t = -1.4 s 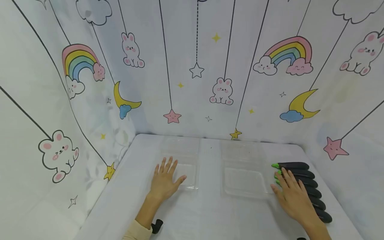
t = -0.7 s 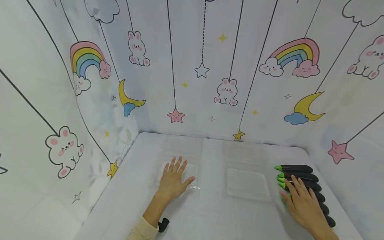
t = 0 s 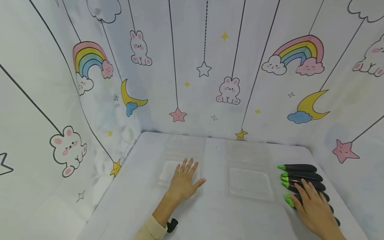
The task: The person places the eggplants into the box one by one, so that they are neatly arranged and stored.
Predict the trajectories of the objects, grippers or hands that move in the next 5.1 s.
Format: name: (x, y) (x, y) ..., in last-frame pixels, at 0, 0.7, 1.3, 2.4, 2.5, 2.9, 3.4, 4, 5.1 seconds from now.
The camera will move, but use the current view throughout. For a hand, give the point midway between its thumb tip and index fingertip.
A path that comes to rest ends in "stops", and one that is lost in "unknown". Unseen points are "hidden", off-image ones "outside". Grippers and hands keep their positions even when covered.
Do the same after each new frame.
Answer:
dark purple eggplant with green stem: (318, 216) (318, 216) (318, 216) (318, 216) (318, 216) (304, 214) (305, 215) (304, 208) (278, 190)
left hand: (202, 171) (213, 175) (220, 174) (228, 171) (228, 170) (227, 170) (227, 172) stops
right hand: (296, 190) (302, 199) (308, 207) (314, 215) (315, 217) (315, 219) (314, 220) (315, 219) (303, 191)

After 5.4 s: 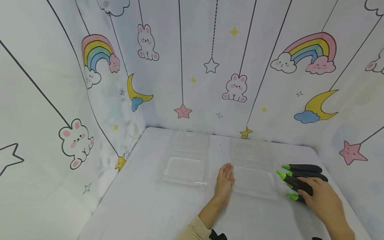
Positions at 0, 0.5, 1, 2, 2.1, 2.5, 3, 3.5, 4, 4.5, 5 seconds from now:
dark purple eggplant with green stem: (300, 185) (292, 180) (284, 176) (268, 168) (267, 167) (263, 168) (260, 169) (258, 169) stops
right hand: (302, 187) (294, 183) (287, 179) (271, 170) (269, 170) (265, 169) (262, 170) (260, 171) stops

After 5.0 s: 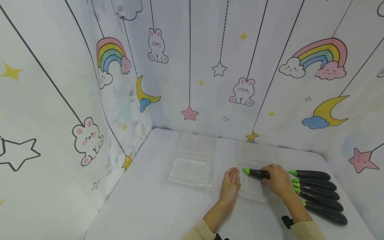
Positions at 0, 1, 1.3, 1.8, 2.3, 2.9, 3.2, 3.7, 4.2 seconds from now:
right hand: (265, 176) (279, 178) (284, 181) (297, 190) (306, 197) (315, 207) (319, 212) (325, 217) (327, 219)

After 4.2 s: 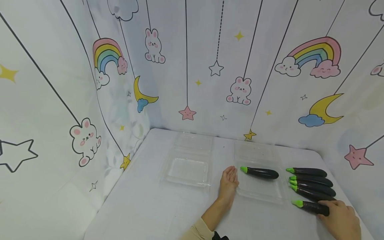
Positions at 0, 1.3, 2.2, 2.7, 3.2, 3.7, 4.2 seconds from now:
dark purple eggplant with green stem: (316, 208) (316, 198) (305, 188) (300, 185) (289, 180) (281, 176) (271, 172)
right hand: (324, 215) (329, 205) (322, 193) (315, 187) (308, 184) (299, 181) (289, 178)

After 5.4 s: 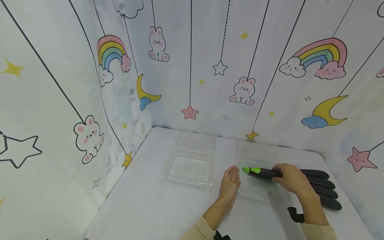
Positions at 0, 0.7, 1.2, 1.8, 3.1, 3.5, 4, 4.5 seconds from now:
dark purple eggplant with green stem: (270, 173) (265, 174) (261, 178) (261, 181) (265, 183) stops
right hand: (276, 177) (269, 177) (267, 180) (268, 182) (286, 176) (295, 179) (308, 187) (319, 197)

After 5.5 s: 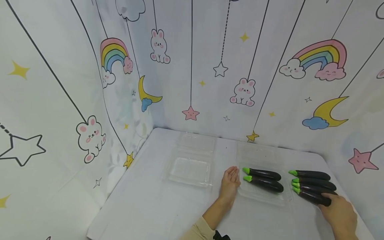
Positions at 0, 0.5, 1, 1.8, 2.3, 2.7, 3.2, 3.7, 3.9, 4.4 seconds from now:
dark purple eggplant with green stem: (315, 198) (315, 200) (317, 200) (321, 194) (324, 193) (320, 191) (316, 188) (306, 186) (303, 186) (292, 187)
right hand: (326, 205) (327, 207) (326, 206) (330, 199) (326, 197) (323, 194) (318, 191) (311, 189) (308, 189) (297, 188)

